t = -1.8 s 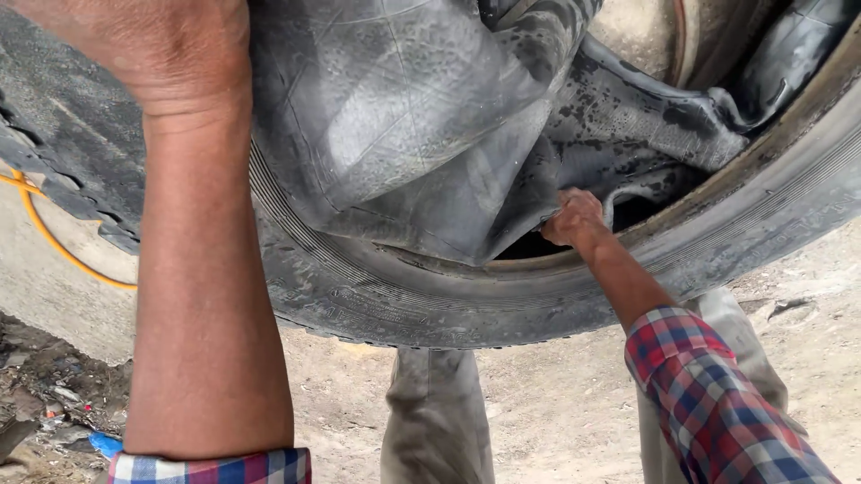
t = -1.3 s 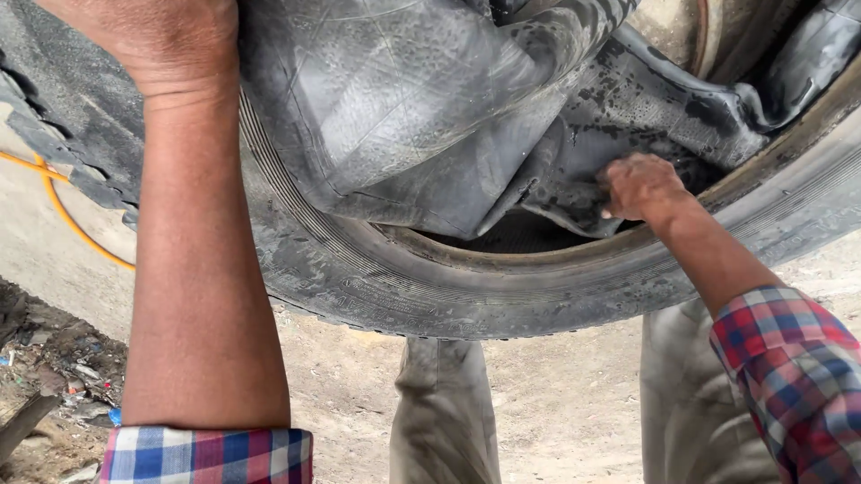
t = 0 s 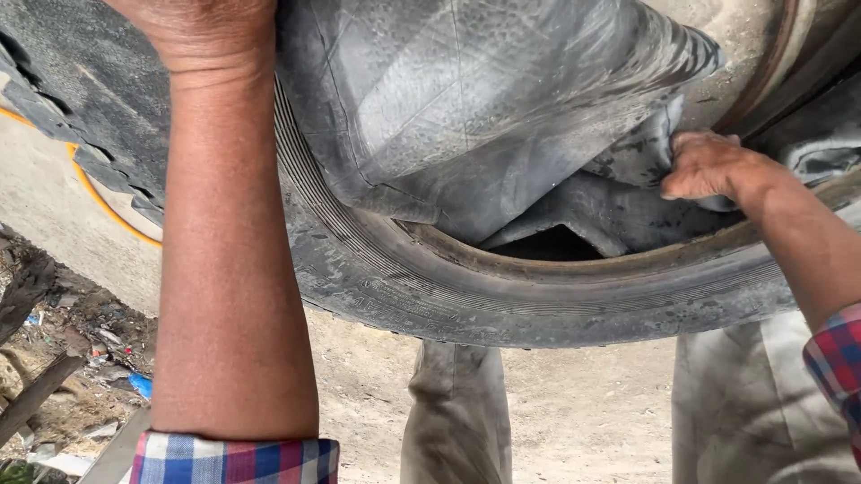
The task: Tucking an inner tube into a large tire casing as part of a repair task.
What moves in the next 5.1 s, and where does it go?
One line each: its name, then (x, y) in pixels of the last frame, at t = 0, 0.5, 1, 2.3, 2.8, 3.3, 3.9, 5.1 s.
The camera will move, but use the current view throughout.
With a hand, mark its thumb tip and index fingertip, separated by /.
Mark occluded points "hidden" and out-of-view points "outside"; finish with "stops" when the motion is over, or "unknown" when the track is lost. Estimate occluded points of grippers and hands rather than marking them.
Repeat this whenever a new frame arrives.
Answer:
black rubber inner tube: (511, 121) (491, 131) (528, 139) (522, 210) (482, 196) (473, 184) (503, 125) (526, 155)
right hand: (671, 199)/(682, 174) (613, 167)/(609, 156) (622, 255)/(633, 248) (474, 65)/(483, 31) (404, 3)/outside outside (366, 103)/(357, 76) (431, 236)/(423, 194)

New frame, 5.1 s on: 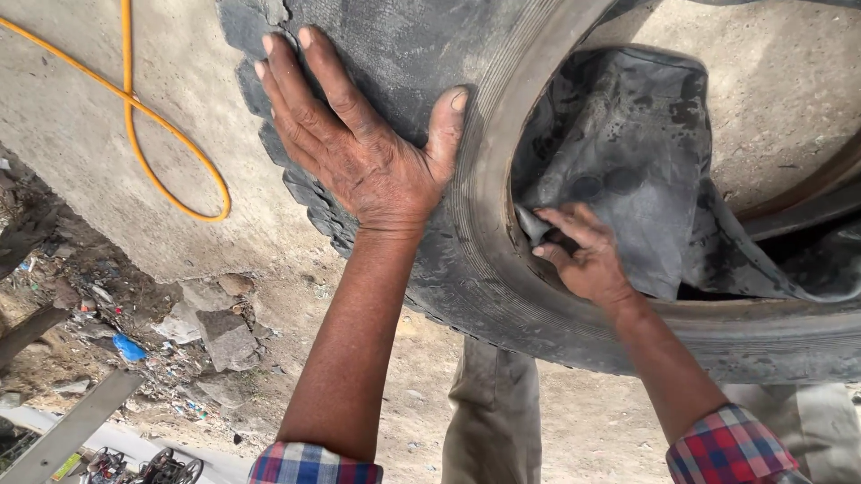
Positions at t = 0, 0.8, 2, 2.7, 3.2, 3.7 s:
black rubber inner tube: (632, 181) (623, 175) (622, 178) (645, 170) (607, 166) (575, 174)
left hand: (448, 96)/(302, 46) (448, 97)/(297, 43) (475, 131)/(363, 88) (647, 263)/(652, 245) (630, 265)/(721, 194) (617, 267)/(644, 220)
right hand: (534, 243)/(538, 204) (690, 130)/(723, 76) (663, 133)/(706, 88) (688, 197)/(725, 157) (647, 284)/(641, 240) (650, 274)/(645, 249)

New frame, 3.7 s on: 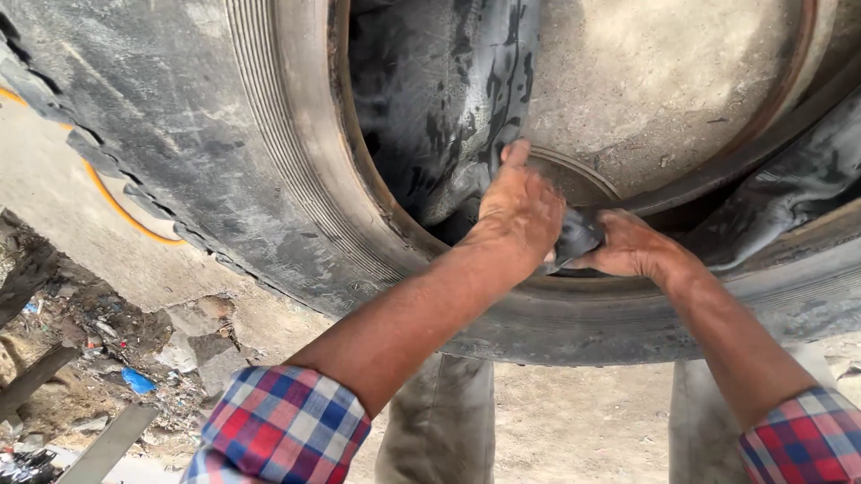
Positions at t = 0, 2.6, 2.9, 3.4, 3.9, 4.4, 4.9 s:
black rubber inner tube: (478, 155) (460, 136) (471, 152) (506, 209) (472, 217) (522, 211) (525, 238)
left hand: (517, 247)/(541, 194) (494, 216)/(503, 211) (369, 252)/(359, 234) (234, 208)/(158, 209) (229, 213)/(154, 214) (231, 206)/(147, 214) (252, 206)/(161, 218)
right hand: (571, 254)/(571, 229) outside (435, 156)/(473, 121) (388, 71)/(378, 78) (464, 195)/(492, 129) (519, 208)/(572, 181) (488, 205)/(513, 225)

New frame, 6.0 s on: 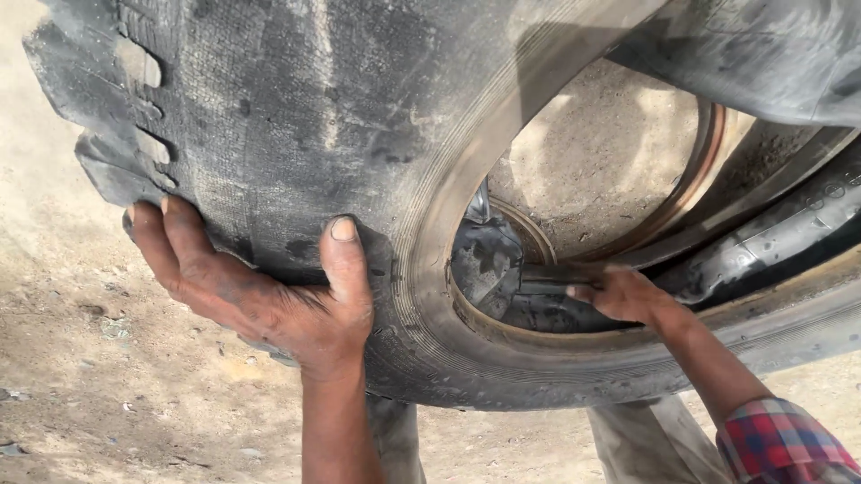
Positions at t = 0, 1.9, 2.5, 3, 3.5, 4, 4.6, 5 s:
black rubber inner tube: (518, 276) (559, 254) (551, 281) (547, 279) (542, 277) (516, 268) (493, 274) (506, 300)
left hand: (331, 224)/(182, 235) (348, 229)/(232, 217) (345, 239)/(195, 227) (358, 242)/(220, 226) (348, 232)/(201, 215) (343, 230)/(196, 245) (313, 230)/(103, 215) (341, 225)/(153, 209)
right hand: (568, 285)/(573, 267) outside (769, 158)/outside unknown

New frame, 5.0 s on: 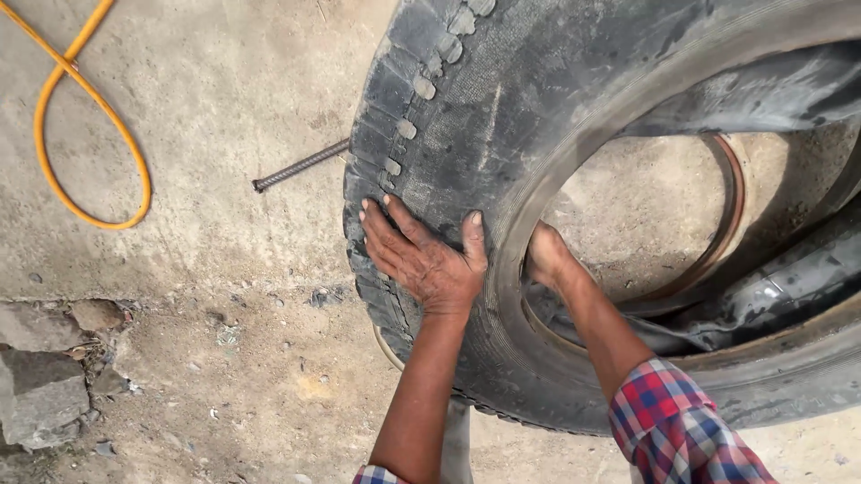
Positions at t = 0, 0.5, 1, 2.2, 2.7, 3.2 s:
black rubber inner tube: (558, 309) (594, 328) stops
left hand: (472, 222)/(385, 206) (458, 333)/(378, 296) outside outside outside unknown
right hand: (525, 221)/(501, 230) outside outside outside unknown

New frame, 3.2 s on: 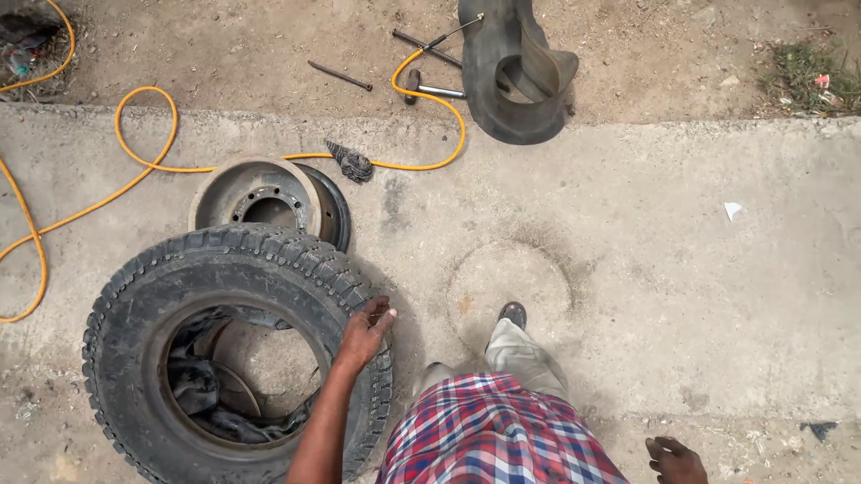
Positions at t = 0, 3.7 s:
black rubber tire flap: (517, 74) (434, 134)
left hand: (396, 323)/(390, 311) (429, 259)/(422, 248)
right hand: (653, 445)/(665, 448) (346, 23)/(338, 71)

